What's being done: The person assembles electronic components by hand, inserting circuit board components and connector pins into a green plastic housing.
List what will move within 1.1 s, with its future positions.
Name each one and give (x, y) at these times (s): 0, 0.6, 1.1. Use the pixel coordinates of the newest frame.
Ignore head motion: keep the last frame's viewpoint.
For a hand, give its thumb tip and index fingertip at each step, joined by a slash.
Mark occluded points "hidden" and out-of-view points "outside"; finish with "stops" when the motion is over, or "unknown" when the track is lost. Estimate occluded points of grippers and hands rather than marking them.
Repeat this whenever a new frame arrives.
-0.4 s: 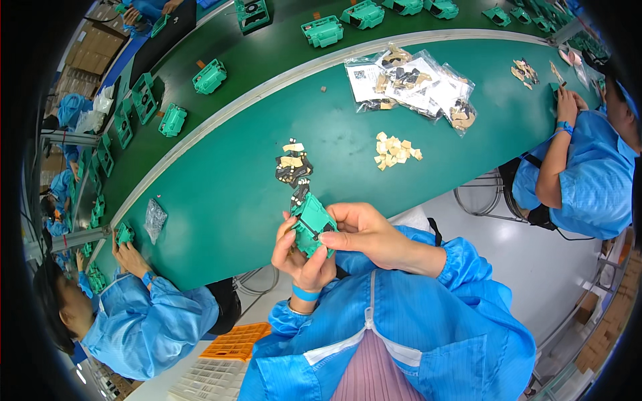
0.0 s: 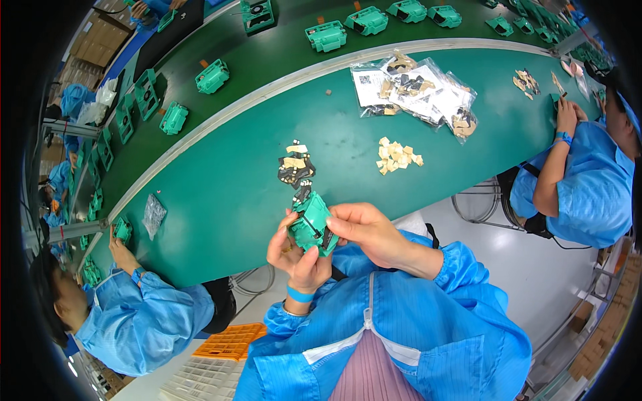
green plastic housing: (313, 225) (310, 211) (242, 61)
left hand: (324, 237)/(316, 246) (307, 230)/(315, 230) (247, 78)/(247, 42)
right hand: (330, 226)/(321, 231) (355, 195)/(328, 204) (401, 197)/(391, 183)

